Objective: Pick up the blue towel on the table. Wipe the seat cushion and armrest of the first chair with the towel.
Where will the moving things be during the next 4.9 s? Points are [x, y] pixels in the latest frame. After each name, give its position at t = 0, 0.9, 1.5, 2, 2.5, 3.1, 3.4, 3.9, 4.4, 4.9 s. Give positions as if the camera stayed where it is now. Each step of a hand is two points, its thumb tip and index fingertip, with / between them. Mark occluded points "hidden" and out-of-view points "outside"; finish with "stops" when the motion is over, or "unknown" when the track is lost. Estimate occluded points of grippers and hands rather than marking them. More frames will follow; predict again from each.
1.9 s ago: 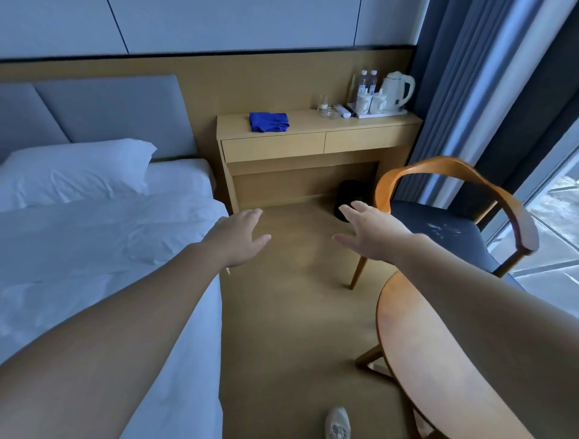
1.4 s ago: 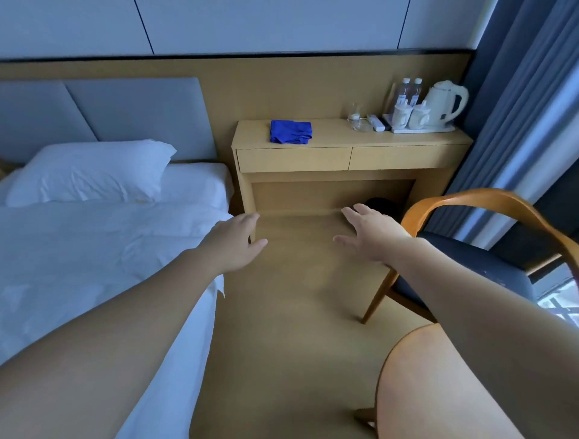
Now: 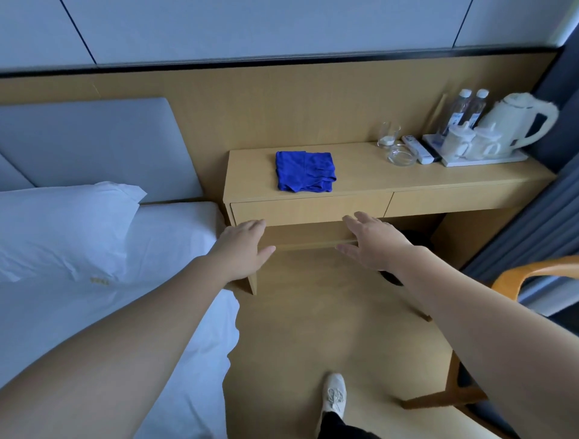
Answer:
blue towel: [305, 171] [305, 171] [305, 171] [302, 171] [303, 175] [303, 165] [303, 140] [330, 157] [416, 224] [506, 331]
left hand: [276, 240]/[268, 214] [292, 167]/[285, 153] [282, 153]/[282, 142] [293, 177]/[292, 154] [293, 181]/[294, 161] [289, 164]/[290, 158] [285, 136]/[294, 130] [317, 158]/[328, 144] [399, 217]/[407, 203] [485, 312]/[498, 303]
right hand: [336, 242]/[344, 212] [329, 176]/[331, 161] [306, 159]/[314, 150] [308, 179]/[308, 159] [308, 180]/[308, 164] [313, 165]/[311, 158] [315, 142]/[313, 135] [338, 154]/[334, 145] [422, 226]/[428, 222] [523, 343]/[526, 337]

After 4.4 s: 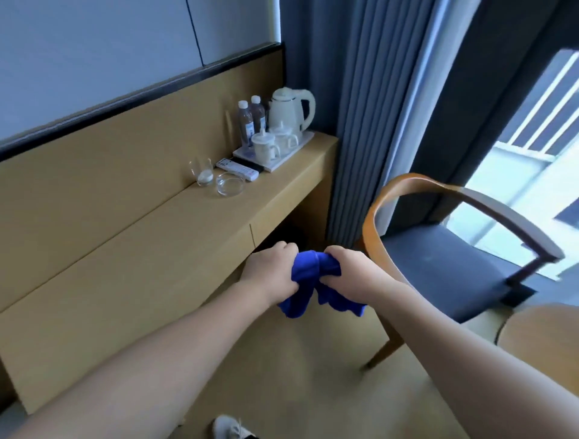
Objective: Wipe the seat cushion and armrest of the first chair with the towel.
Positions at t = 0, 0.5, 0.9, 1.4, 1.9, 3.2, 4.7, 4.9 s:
blue towel: [313, 272] [431, 312] [429, 286] [413, 243] [425, 231] [399, 256] [382, 253] [386, 273]
left hand: [296, 279]/[292, 261] [416, 312]/[417, 296] [420, 275]/[426, 263] [412, 232]/[397, 210] [427, 220]/[430, 218] [382, 233]/[376, 226] stops
right hand: [322, 276]/[322, 265] [455, 320]/[450, 310] [432, 280]/[430, 263] [425, 245]/[433, 246] [434, 231]/[433, 214] [407, 246]/[400, 236] [374, 256]/[368, 244] [385, 286]/[371, 274]

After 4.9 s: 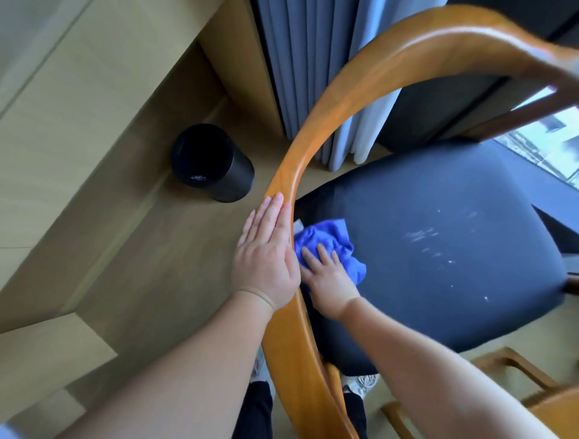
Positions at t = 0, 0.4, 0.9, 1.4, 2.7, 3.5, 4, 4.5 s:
blue towel: [329, 250] [328, 265] [350, 187] [342, 279] [350, 277] [390, 342] [382, 236] [375, 229]
left hand: [286, 238]/[286, 201] [288, 237]/[287, 201] [286, 238]/[286, 200] [286, 239]/[286, 202] [308, 306]/[310, 267] [324, 316]/[327, 294] [328, 271]/[332, 267] [324, 271]/[328, 269]
right hand: [313, 288]/[298, 259] [343, 314]/[316, 289] [341, 196]/[337, 174] [354, 336]/[330, 302] [334, 305]/[326, 277] [388, 402]/[368, 355] [365, 261]/[362, 230] [358, 250]/[355, 222]

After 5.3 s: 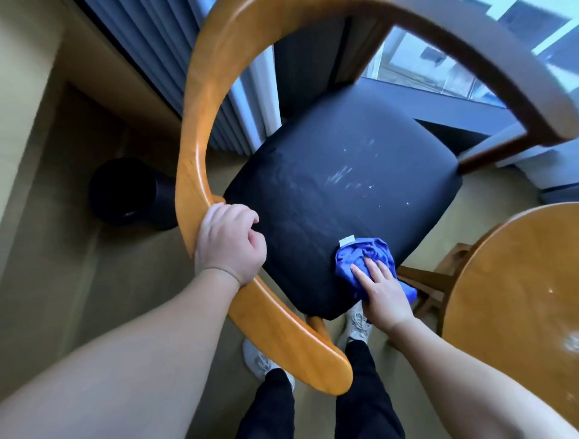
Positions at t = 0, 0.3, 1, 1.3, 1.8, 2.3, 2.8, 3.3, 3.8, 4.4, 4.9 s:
blue towel: [368, 267] [336, 221] [278, 156] [288, 158] [359, 206] [389, 242] [390, 238] [333, 170] [303, 127] [312, 134] [374, 181]
left hand: [252, 229]/[258, 224] [251, 228]/[255, 218] [248, 231]/[255, 214] [249, 229]/[255, 215] [255, 230]/[258, 214] [253, 229]/[257, 218] [259, 233]/[261, 223] [247, 61]/[253, 60] [289, 17]/[301, 24] [295, 17]/[301, 28] [295, 17]/[303, 30]
right hand: [367, 307]/[355, 273] [334, 250]/[327, 222] [267, 171]/[258, 151] [289, 181]/[275, 154] [353, 235]/[352, 209] [374, 265]/[383, 236] [374, 258]/[386, 230] [315, 210]/[322, 177] [284, 152]/[286, 127] [298, 141]/[301, 124] [358, 216]/[364, 188]

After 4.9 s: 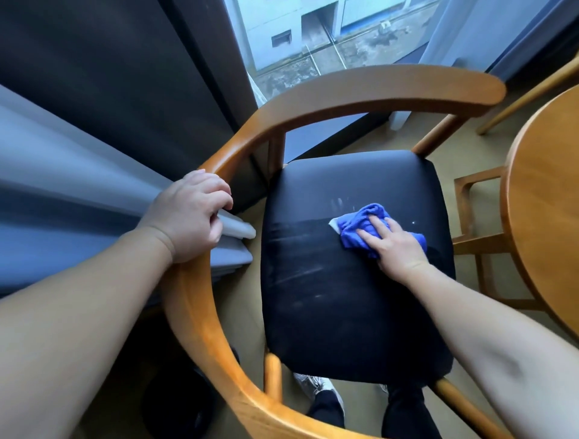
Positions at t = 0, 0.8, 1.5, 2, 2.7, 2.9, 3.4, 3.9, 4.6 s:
blue towel: [369, 229] [354, 222] [313, 295] [309, 290] [281, 214] [301, 211] [424, 205] [324, 196] [311, 186]
right hand: [386, 268]/[367, 241] [356, 257]/[356, 223] [318, 348]/[301, 309] [311, 319]/[298, 286] [278, 232]/[263, 212] [301, 231]/[285, 210] [417, 224]/[418, 191] [325, 232]/[313, 200] [311, 205]/[296, 182]

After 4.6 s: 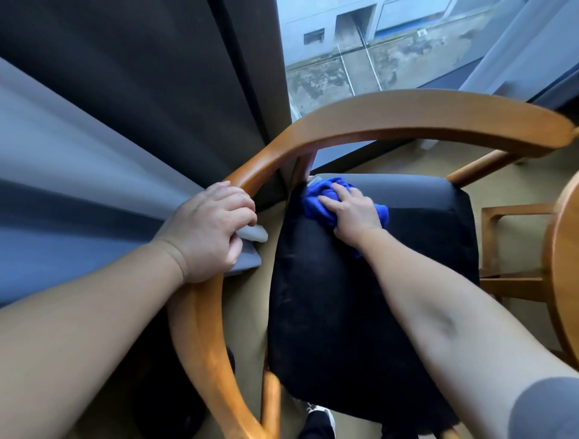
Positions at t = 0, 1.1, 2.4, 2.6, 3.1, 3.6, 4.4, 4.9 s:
blue towel: [337, 204] [337, 177] [374, 224] [328, 251] [328, 337] outside outside outside
left hand: [239, 232]/[249, 226] [239, 232]/[254, 223] [239, 232]/[253, 219] [240, 230]/[254, 218] [234, 267]/[245, 253] outside outside outside
right hand: [334, 224]/[320, 198] [325, 195]/[325, 173] [356, 247]/[361, 212] [319, 293]/[312, 255] [335, 367]/[317, 334] outside outside outside

